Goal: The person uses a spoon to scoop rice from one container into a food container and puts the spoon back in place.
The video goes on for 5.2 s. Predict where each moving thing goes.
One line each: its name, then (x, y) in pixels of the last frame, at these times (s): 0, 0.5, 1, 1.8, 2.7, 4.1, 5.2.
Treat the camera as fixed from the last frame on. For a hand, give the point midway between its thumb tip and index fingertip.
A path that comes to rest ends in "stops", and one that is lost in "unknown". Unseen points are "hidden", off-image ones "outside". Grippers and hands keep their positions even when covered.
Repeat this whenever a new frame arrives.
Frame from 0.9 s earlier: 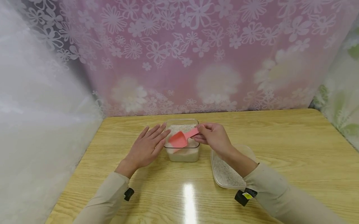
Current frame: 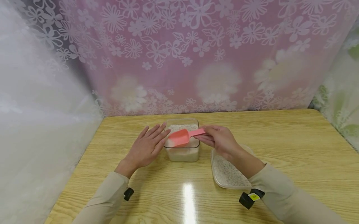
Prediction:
pink plastic scoop: (183, 137) (191, 134) (203, 126) (238, 141) (245, 167) (252, 165) (217, 127)
right hand: (206, 127) (214, 126) (229, 118) (266, 134) (271, 154) (279, 149) (245, 120)

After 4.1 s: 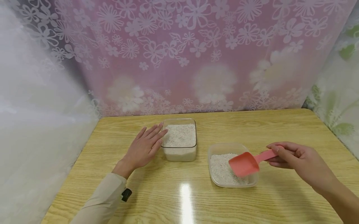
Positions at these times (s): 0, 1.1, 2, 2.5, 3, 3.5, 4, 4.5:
pink plastic scoop: (247, 164) (214, 126) (184, 131) (176, 134) (176, 134) (177, 135) stops
right hand: (273, 148) (241, 119) (207, 120) (197, 122) (195, 124) (197, 126) (200, 130) (203, 127)

